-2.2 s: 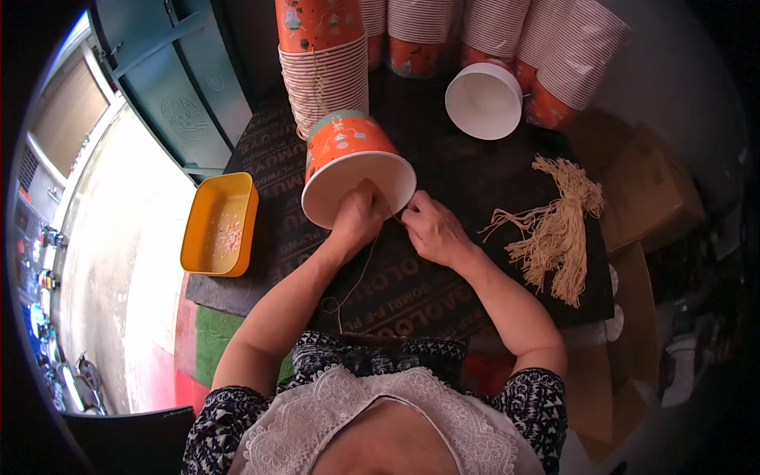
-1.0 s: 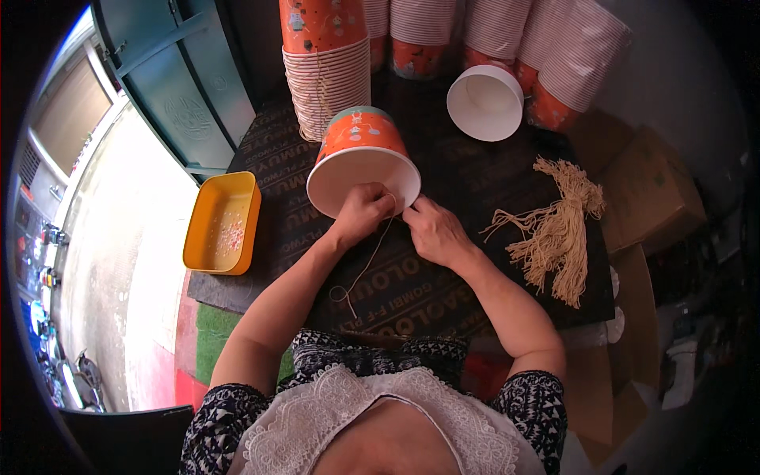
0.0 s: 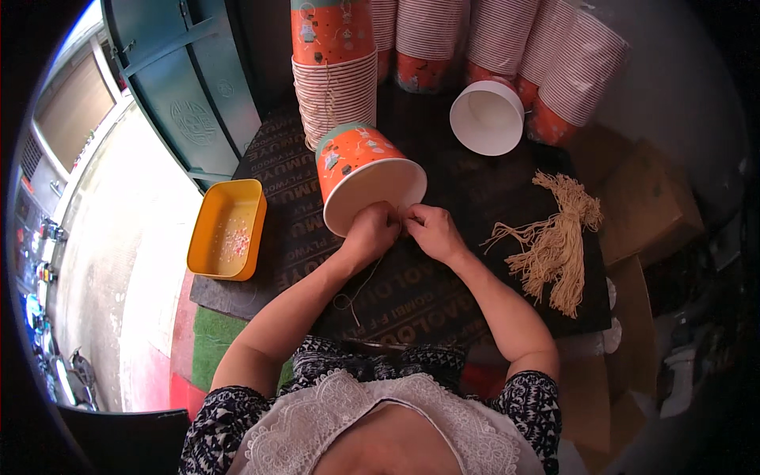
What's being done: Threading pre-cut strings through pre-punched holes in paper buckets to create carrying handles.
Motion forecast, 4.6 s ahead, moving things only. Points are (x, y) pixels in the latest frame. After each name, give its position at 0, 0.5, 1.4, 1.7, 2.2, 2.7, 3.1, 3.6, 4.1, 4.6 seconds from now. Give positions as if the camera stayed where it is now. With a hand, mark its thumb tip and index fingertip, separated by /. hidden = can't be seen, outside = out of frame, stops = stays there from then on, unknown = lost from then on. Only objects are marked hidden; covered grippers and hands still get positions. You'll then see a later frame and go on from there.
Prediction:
beige handle string: (366, 280) (367, 280) (409, 214) (458, 233) (457, 229) stops
left hand: (397, 224)/(393, 221) (396, 224)/(395, 223) (395, 213)/(393, 216) (398, 212)/(397, 216) (388, 205)/(392, 207) (394, 222)/(393, 221) stops
right hand: (406, 220)/(404, 219) (398, 226)/(396, 216) (413, 224)/(416, 202) (405, 221)/(409, 205) (404, 218)/(405, 214) stops

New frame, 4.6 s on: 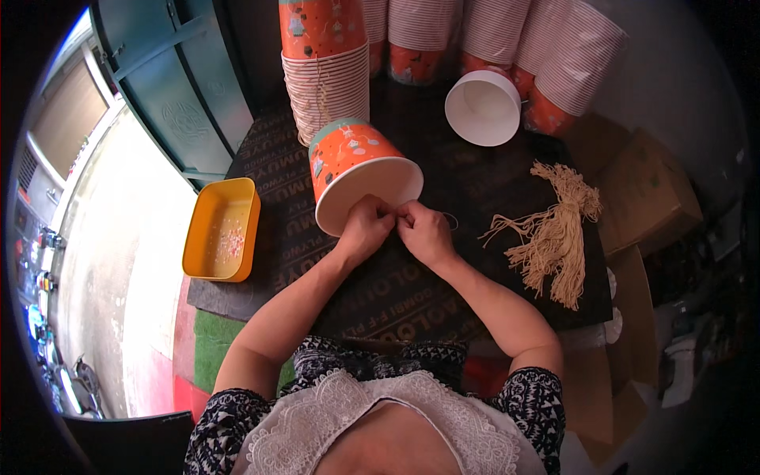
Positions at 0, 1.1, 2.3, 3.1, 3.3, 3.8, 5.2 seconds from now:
orange paper bucket: (362, 175) (358, 176) (360, 168) (375, 162) (359, 166) (347, 200) (309, 170)
beige handle string: (455, 220) (404, 215) (395, 221) (435, 234) (427, 227) hidden (359, 279)
left hand: (390, 218)/(391, 217) (394, 221)/(393, 220) (374, 207)/(374, 211) (393, 216)/(388, 211) (392, 228)/(380, 215) (323, 226)/(311, 223) (316, 220)/(332, 211)
right hand: (401, 217)/(401, 211) (403, 214)/(399, 214) (406, 220)/(406, 221) (418, 189)/(425, 202) (422, 172)/(431, 175) (390, 197)/(383, 173) (425, 256)/(406, 251)

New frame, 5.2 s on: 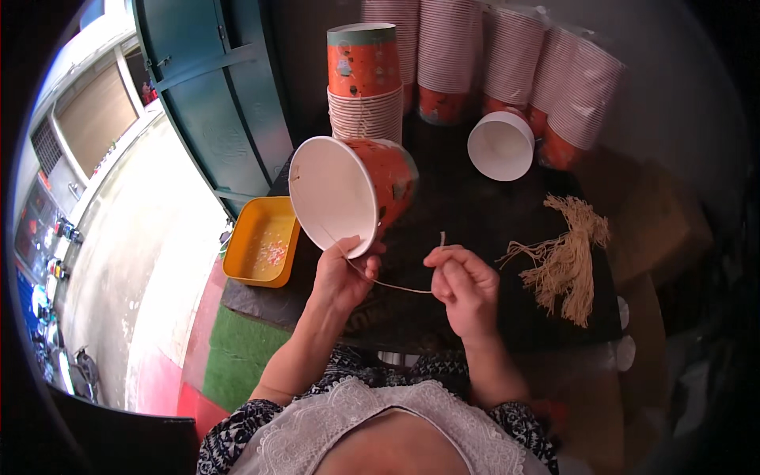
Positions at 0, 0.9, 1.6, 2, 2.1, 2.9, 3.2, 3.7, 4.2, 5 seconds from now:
orange paper bucket: (351, 192) (381, 205) (385, 209) (385, 209) (386, 209) (367, 209) (374, 201) (383, 205) (377, 207) (375, 206)
beige handle string: (392, 286) (388, 302) (389, 306) (389, 306) (389, 306) (336, 230) (395, 277) (366, 235) (399, 280) (407, 269)
left hand: (356, 236)/(369, 230) (371, 249)/(384, 254) (373, 254)/(389, 263) (374, 255)/(390, 262) (375, 254)/(390, 261) (363, 248)/(378, 247) (362, 231)/(375, 237) (398, 274)/(408, 274) (394, 238)/(401, 232) (406, 241)/(403, 237)
right hand: (451, 264)/(435, 259) (420, 276)/(437, 230) (416, 276)/(434, 231) (415, 274)/(431, 231) (415, 274)/(431, 231) (417, 257)/(433, 217) (414, 233)/(429, 203) (415, 233)/(425, 211) (412, 235)/(419, 219) (411, 235)/(418, 220)

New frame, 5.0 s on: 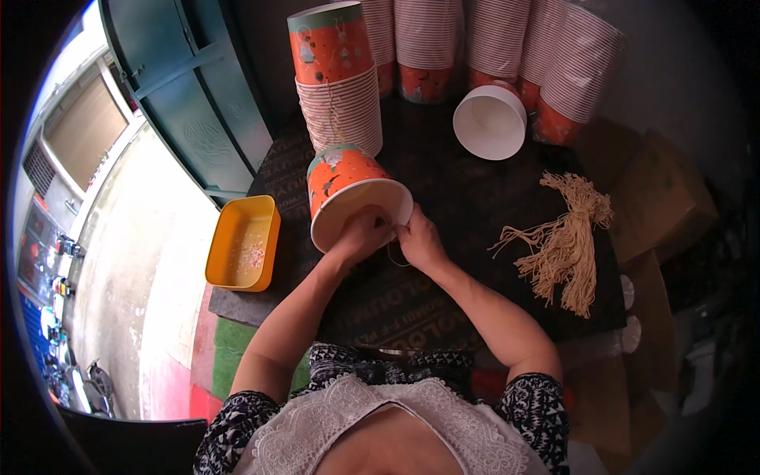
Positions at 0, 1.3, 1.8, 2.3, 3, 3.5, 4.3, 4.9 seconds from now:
orange paper bucket: (356, 197) (361, 197) (368, 197) stops
beige handle string: (394, 261) (387, 237) (372, 226) (383, 238) (373, 219) (366, 222) (367, 225) (364, 245)
left hand: (392, 231)/(388, 227) (390, 228)/(385, 228) (397, 220)/(396, 217) (403, 231)/(401, 236) (408, 237)/(405, 228) (406, 235)/(400, 236) (397, 231)/(394, 231) (397, 234)/(395, 234)
right hand: (396, 225)/(403, 208) (404, 234)/(404, 232) (405, 241)/(403, 235) (408, 238)/(410, 232) (403, 230)/(403, 223) (401, 249)/(403, 252) (396, 249)/(398, 247) (411, 235)/(410, 230)

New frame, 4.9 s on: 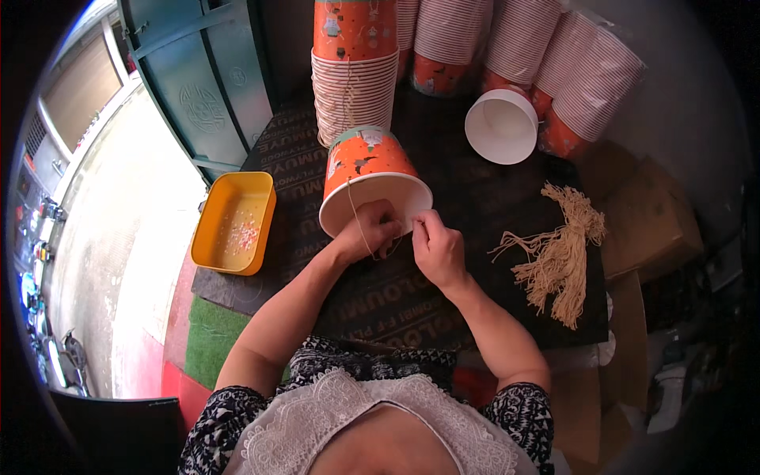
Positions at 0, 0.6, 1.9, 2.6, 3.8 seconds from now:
beige handle string: (363, 235) (372, 226) (383, 216) (384, 211) (383, 219)

